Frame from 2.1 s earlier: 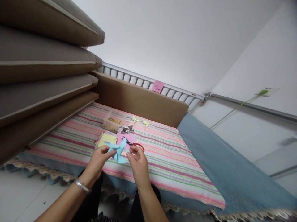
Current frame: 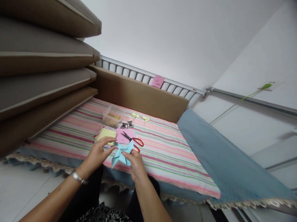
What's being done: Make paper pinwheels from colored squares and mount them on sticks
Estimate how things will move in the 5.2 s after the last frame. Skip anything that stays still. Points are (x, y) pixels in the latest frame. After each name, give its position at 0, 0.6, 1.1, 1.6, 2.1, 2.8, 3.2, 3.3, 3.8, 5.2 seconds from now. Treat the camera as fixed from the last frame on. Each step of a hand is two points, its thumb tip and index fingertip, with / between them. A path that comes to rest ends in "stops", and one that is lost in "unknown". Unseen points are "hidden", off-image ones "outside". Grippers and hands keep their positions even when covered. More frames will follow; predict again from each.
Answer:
blue paper pinwheel: (122, 153) (118, 157) (120, 152) (120, 158) (112, 128) (103, 111) (97, 110) (96, 110) (100, 109) (130, 129)
thin wooden stick: hidden hidden hidden hidden hidden hidden hidden hidden (111, 112) (132, 128)
left hand: (116, 147)/(118, 140) (116, 150)/(119, 150) (119, 151)/(120, 150) (121, 156)/(120, 158) (111, 127)/(112, 126) (103, 113)/(102, 110) (97, 111)/(95, 109) (97, 110)/(95, 109) (100, 109)/(100, 109) (130, 127)/(131, 127)
right hand: (123, 151)/(123, 148) (117, 155)/(116, 151) (120, 151)/(120, 148) (118, 156)/(121, 152) (127, 144)/(127, 145) (130, 120)/(129, 121) (110, 116)/(110, 116) unknown

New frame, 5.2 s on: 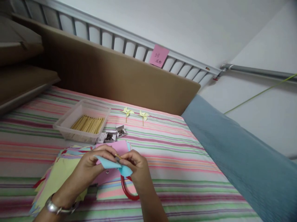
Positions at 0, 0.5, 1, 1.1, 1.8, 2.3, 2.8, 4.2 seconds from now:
blue paper pinwheel: (116, 165) (117, 165) (124, 173) (124, 173) (116, 160) (115, 160) (117, 163) (117, 165)
thin wooden stick: (120, 158) (128, 147) (144, 150) (142, 148) (132, 151) (129, 153) (125, 158) (120, 158)
left hand: (115, 161)/(117, 162) (113, 162)/(116, 162) (121, 170)/(124, 171) (121, 169)/(124, 170) (113, 160)/(116, 158) (111, 158)/(115, 157) (112, 161)/(118, 160) (115, 161)/(119, 161)
right hand: (120, 160)/(121, 160) (128, 152)/(128, 150) (149, 143)/(144, 141) (148, 143)/(144, 141) (134, 152)/(134, 150) (131, 154)/(133, 152) (129, 158)/(126, 158) (121, 159)/(120, 159)

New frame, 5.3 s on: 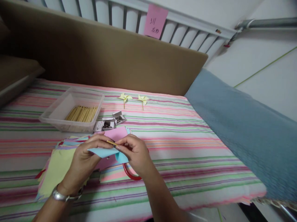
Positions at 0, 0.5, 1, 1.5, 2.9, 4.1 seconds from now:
blue paper pinwheel: (111, 153) (111, 153) (111, 152) (111, 152) (112, 150) (99, 135)
left hand: (110, 149)/(113, 148) (110, 148)/(113, 148) (110, 147)/(112, 148) (110, 147)/(113, 147) (109, 147)/(110, 147) (96, 134)/(91, 131)

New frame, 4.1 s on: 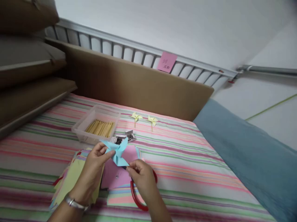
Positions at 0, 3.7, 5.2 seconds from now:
blue paper pinwheel: (116, 151) (144, 119) (144, 119)
thin wooden stick: (127, 166) (145, 125) (145, 125)
left hand: (116, 150)/(112, 146) (107, 143)/(106, 140) (61, 189)/(63, 182)
right hand: (128, 167)/(128, 169) (155, 129)/(157, 129) (94, 192)/(100, 175)

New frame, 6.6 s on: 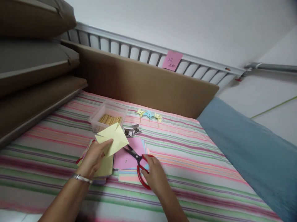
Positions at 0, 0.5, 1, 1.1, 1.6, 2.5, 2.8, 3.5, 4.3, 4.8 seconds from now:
yellow paper square: (112, 139) (114, 145) (128, 156) (128, 155) (125, 148) (117, 140) (118, 141) (113, 139) (135, 155) (119, 145)
red-handled scissors: (139, 158) (168, 153) (147, 156) (148, 155) (144, 155) (133, 179) (133, 177) (146, 171) (156, 156) (142, 173)
left hand: (114, 140)/(113, 135) (115, 145)/(117, 139) (130, 156)/(132, 150) (130, 155)/(133, 151) (125, 151)/(125, 148) (117, 145)/(117, 142) (118, 146)/(119, 142) (114, 144)/(115, 141) (134, 155)/(137, 153) (121, 147)/(122, 146)
right hand: (144, 170)/(142, 155) (163, 159)/(159, 151) (137, 163)/(141, 152) (137, 161)/(141, 151) (133, 160)/(138, 149) (123, 181)/(125, 182) (125, 180)/(125, 181) (138, 176)/(137, 167) (146, 160)/(149, 153) (135, 175)/(133, 170)

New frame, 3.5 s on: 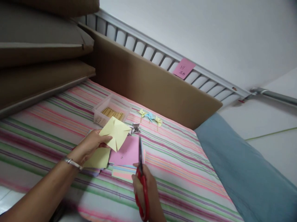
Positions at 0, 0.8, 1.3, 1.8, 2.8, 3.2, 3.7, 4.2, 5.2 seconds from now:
yellow paper square: (115, 133) (135, 153) (119, 140) (117, 140) (116, 140) (125, 157) (137, 159) (122, 144) (117, 143)
red-handled scissors: (141, 171) (154, 158) (137, 172) (130, 180) (130, 182) (159, 163) (157, 159) (141, 169) (130, 180)
left hand: (116, 138)/(116, 135) (135, 153)/(137, 151) (122, 143)/(121, 142) (119, 143)/(119, 142) (117, 142)/(118, 141) (125, 158)/(127, 156) (136, 155)/(138, 156) (127, 147)/(126, 143) (118, 145)/(120, 144)
right hand: (133, 174)/(133, 165) (145, 160)/(148, 154) (131, 173)/(129, 167) (124, 184)/(122, 185) (124, 188)/(124, 189) (147, 171)/(151, 157) (148, 162)/(150, 154) (132, 172)/(134, 161) (123, 185)/(121, 182)

